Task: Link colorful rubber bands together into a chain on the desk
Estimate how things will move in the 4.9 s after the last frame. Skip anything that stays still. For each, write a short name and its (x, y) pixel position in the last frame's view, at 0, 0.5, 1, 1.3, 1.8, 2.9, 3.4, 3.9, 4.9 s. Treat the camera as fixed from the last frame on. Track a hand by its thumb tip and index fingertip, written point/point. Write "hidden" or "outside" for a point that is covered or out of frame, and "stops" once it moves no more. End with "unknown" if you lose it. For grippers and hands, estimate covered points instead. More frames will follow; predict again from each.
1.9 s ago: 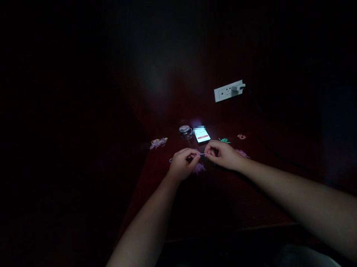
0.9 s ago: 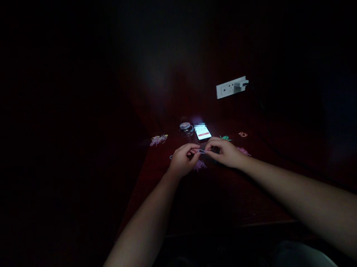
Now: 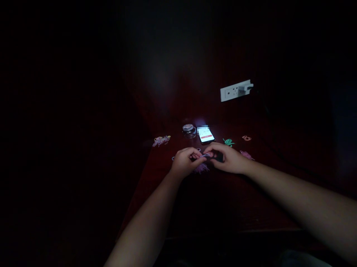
thick lavender hair tie: (206, 156) (206, 157) (205, 155) (205, 155) (206, 155) (196, 148) (199, 149) stops
left hand: (206, 159)/(202, 157) (206, 159)/(202, 159) (204, 157)/(203, 157) (201, 157)/(201, 157) (203, 158)/(203, 156) (193, 148)/(192, 151) (197, 149)/(194, 149) (199, 152)/(199, 151) (163, 152)/(161, 149)
right hand: (209, 160)/(205, 156) (208, 159)/(206, 156) (208, 154)/(208, 156) (209, 153)/(210, 156) (209, 153)/(209, 157) (219, 139)/(216, 142) (219, 140)/(216, 143) (220, 138)/(216, 141) (214, 147)/(212, 150)

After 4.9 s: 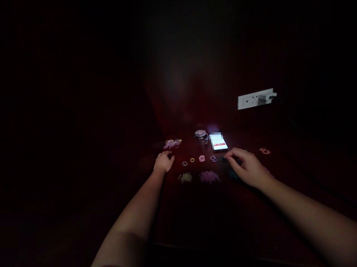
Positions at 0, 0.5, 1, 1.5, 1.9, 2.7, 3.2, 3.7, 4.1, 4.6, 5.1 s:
thin purple rubber band: hidden hidden hidden (171, 149) (206, 150) (218, 167) stops
left hand: (174, 156)/(172, 152) (175, 149)/(172, 147) (173, 149)/(173, 147) (173, 149)/(171, 150) (206, 153)/(200, 151) (216, 169)/(214, 168) (215, 168)/(212, 166) stops
right hand: (228, 157)/(226, 160) (230, 156)/(229, 157) (233, 153)/(232, 155) (232, 152)/(230, 155) (225, 161)/(222, 153) (220, 168)/(219, 167) (220, 168)/(219, 168) (220, 167)/(220, 168) (220, 169)/(220, 169) stops

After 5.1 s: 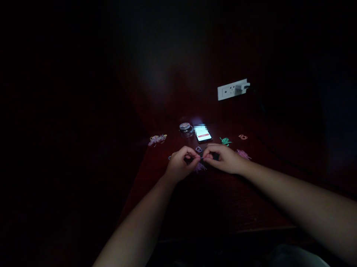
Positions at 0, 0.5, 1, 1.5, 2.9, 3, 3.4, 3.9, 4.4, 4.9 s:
thin purple rubber band: (201, 158) (201, 157) (201, 156) (202, 159) (196, 160) (196, 161) (196, 162) (196, 162) hidden hidden
left hand: (199, 158)/(196, 156) (198, 157)/(195, 155) (197, 157)/(195, 155) (201, 162)/(198, 156) (194, 159)/(195, 159) (193, 160)/(195, 160) (193, 162)/(195, 161) (192, 162)/(194, 161) (174, 150)/(177, 148) (162, 149)/(157, 147)
right hand: (204, 159)/(204, 160) (205, 157)/(205, 159) (205, 156)/(206, 158) (205, 157)/(205, 159) (208, 154)/(208, 157) stops

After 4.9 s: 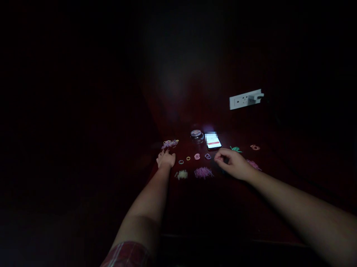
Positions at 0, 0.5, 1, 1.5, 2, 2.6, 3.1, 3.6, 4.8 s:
thin purple rubber band: hidden hidden hidden (184, 148) (211, 158) stops
left hand: (173, 154)/(169, 151) (173, 152)/(169, 150) (176, 150)/(169, 149) (182, 150)/(184, 149) (207, 159)/(208, 158) (210, 162)/(210, 159) stops

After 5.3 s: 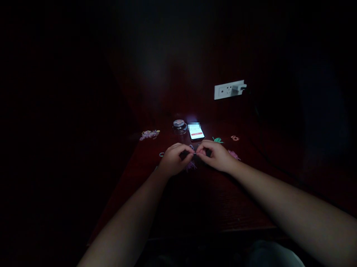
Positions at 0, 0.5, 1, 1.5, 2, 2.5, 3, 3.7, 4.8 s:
thin purple rubber band: (195, 153) (195, 154) (195, 153) (193, 156) (187, 160) (188, 162) (188, 161) (190, 162) hidden
left hand: (192, 155)/(194, 154) (191, 154)/(191, 154) (191, 154)/(192, 154) (189, 157)/(190, 157) (185, 159)/(187, 160) (187, 161)/(189, 162) (184, 160)/(187, 159) (187, 162)/(190, 163) (158, 140)/(157, 139)
right hand: (199, 155)/(198, 156) (200, 154)/(199, 156) (200, 153)/(201, 155) (200, 153)/(199, 154) (202, 152)/(199, 151) (201, 152)/(199, 152) (198, 162)/(194, 164) (198, 165)/(189, 166) (199, 158)/(192, 161)

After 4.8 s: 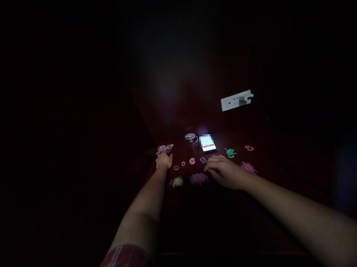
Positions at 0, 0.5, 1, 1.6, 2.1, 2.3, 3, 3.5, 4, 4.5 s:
thin pinkish rubber band: hidden (164, 155) (205, 155) (208, 161) stops
left hand: (172, 153)/(170, 152) (166, 156)/(167, 155) (201, 156)/(200, 155) (206, 164)/(205, 163) (206, 163)/(206, 162) (207, 164)/(207, 163) (203, 162)/(204, 159) (207, 164)/(209, 164) stops
right hand: (211, 170)/(204, 173) (209, 170)/(205, 173) (210, 163)/(208, 161) (210, 163)/(209, 164) (210, 163)/(210, 165) (209, 166)/(207, 163) (212, 160)/(212, 163) (211, 162)/(212, 164) (210, 163)/(209, 165) (212, 162)/(212, 163)

